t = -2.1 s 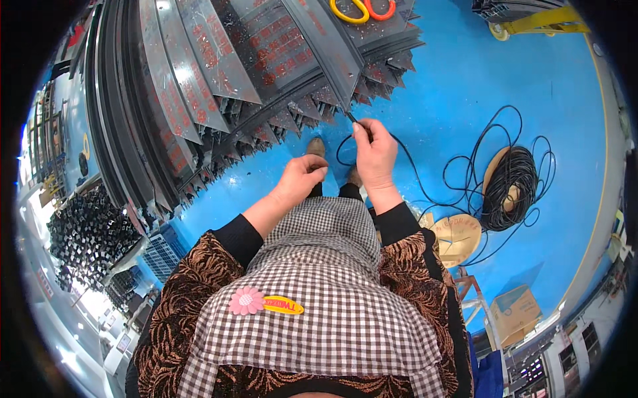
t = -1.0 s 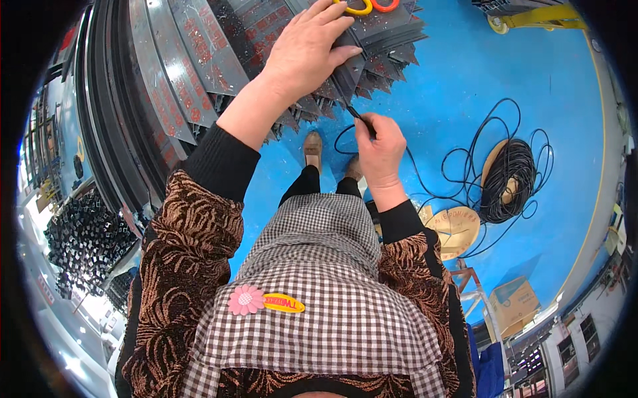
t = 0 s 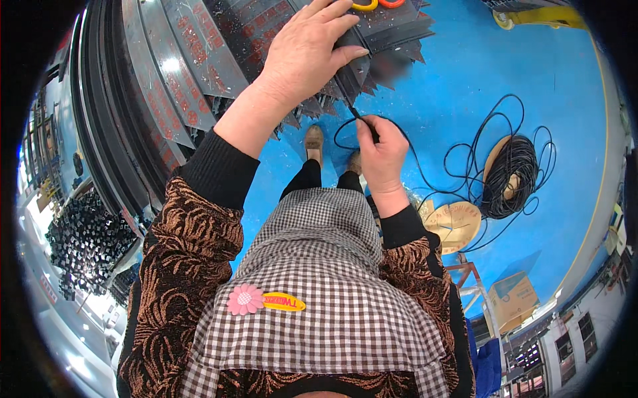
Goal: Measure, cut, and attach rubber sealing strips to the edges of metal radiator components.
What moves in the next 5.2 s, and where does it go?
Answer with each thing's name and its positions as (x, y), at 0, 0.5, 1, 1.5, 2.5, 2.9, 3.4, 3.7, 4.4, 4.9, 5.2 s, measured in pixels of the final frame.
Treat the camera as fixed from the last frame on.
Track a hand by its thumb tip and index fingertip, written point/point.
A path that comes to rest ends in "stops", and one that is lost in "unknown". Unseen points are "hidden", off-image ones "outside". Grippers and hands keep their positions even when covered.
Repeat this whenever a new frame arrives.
black rubber sealing strip: (363, 120) (357, 118) (359, 120) (356, 111) (355, 117) (362, 120) (361, 129) (357, 114) (349, 119) (371, 127) (365, 117)
right hand: (361, 127)/(364, 123) (356, 124)/(359, 119) (357, 127)/(362, 122) (349, 109)/(357, 109) (358, 126)/(353, 127) (369, 133)/(363, 140) (361, 134)/(359, 135) (361, 127)/(358, 129) (353, 131)/(354, 125) (372, 133)/(371, 131) (365, 126)/(366, 125)

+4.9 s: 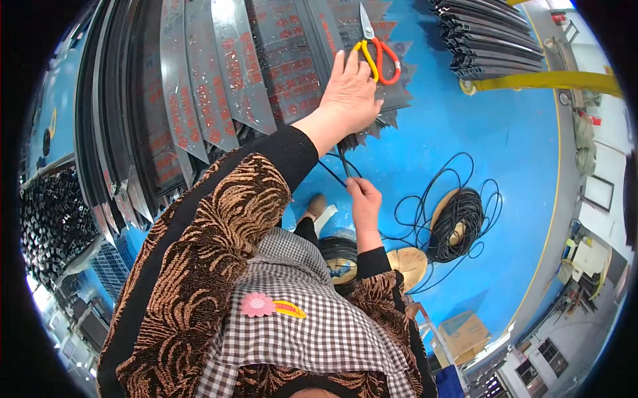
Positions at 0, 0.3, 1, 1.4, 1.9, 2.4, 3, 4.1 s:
black rubber sealing strip: (348, 174) (344, 165) (343, 158) (348, 165) (344, 176) (342, 170) (344, 173) (341, 166)

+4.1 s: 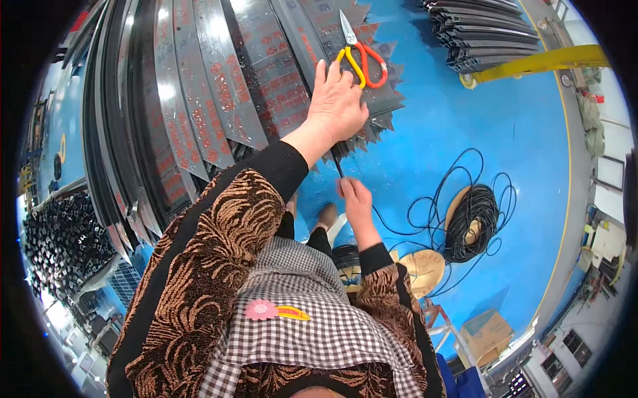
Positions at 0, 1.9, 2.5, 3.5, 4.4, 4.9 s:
right hand: (344, 183)/(337, 186) (347, 186)/(346, 186) (343, 182)/(342, 181) (349, 186)/(344, 190) (348, 178)/(341, 181) (349, 171)/(343, 174)

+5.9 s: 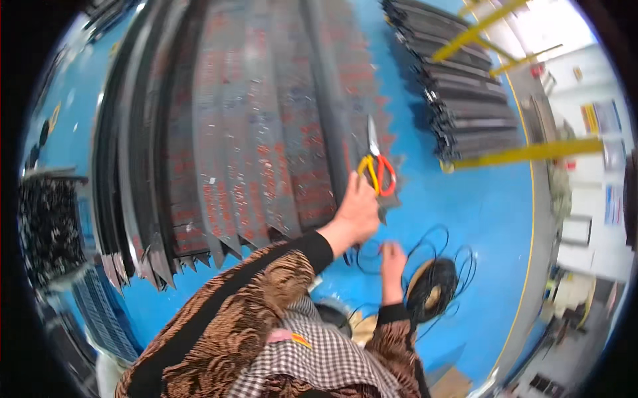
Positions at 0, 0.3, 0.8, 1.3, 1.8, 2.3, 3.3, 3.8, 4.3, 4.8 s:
scissors with yellow and red handles: (375, 159) (371, 157) (373, 158) (345, 308) (317, 290) (319, 286) (330, 316) (363, 305) (397, 288) (409, 278)
black rubber sealing strip: (357, 262) (357, 262) (357, 262) (349, 261) (342, 254) (346, 261) (381, 266) (357, 282) (376, 260) (389, 249)
long gray mitered metal profile: (332, 90) (332, 90) (332, 90) (332, 90) (332, 90) (332, 90) (332, 90) (332, 90) (347, 103) (357, 107)
left hand: (375, 211)/(371, 200) (368, 212)/(365, 201) (368, 209)/(365, 199) (355, 253)/(364, 246) (335, 249)/(344, 250) (341, 258)/(349, 261) (362, 263)/(371, 264) (361, 267)/(375, 264) (350, 140)/(357, 141) (398, 256)/(397, 249)
right hand: (384, 245)/(381, 245) (374, 162)/(382, 157) (368, 173)/(379, 166) (328, 314)/(337, 302) (303, 294)/(311, 285) (306, 286)/(313, 276) (315, 310)/(326, 302) (334, 303)/(353, 289) (373, 293)/(383, 279) (377, 280)/(396, 263)

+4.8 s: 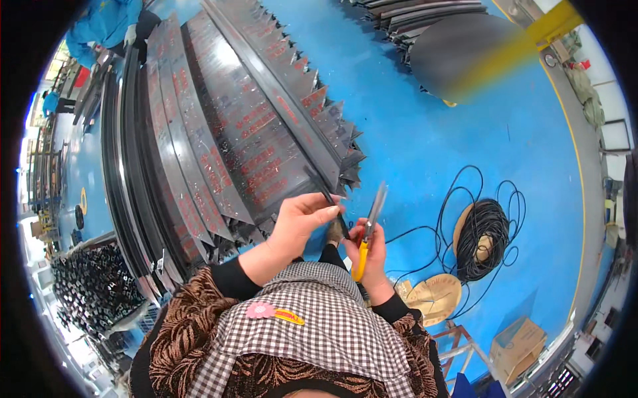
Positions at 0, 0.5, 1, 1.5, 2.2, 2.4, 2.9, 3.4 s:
scissors with yellow and red handles: (368, 234) (292, 269) (263, 297) (319, 299) (342, 283) (331, 244) (269, 144) (251, 145)
black rubber sealing strip: (334, 206) (252, 242) (213, 260) (249, 269) (266, 264) (268, 252) (235, 267) (219, 211)
left hand: (335, 211)/(339, 204) (262, 250)/(271, 242) (231, 262)/(234, 252) (254, 272)/(262, 269) (268, 268)/(276, 266) (267, 262)/(275, 260) (246, 278)/(255, 272) (227, 222)/(221, 198)
right hand: (345, 244)/(361, 219) (301, 268)/(301, 241) (285, 293)/(280, 268) (346, 294)/(333, 266) (374, 278)/(357, 260) (354, 253)/(347, 232) (282, 149)/(288, 140) (246, 211)/(250, 205)

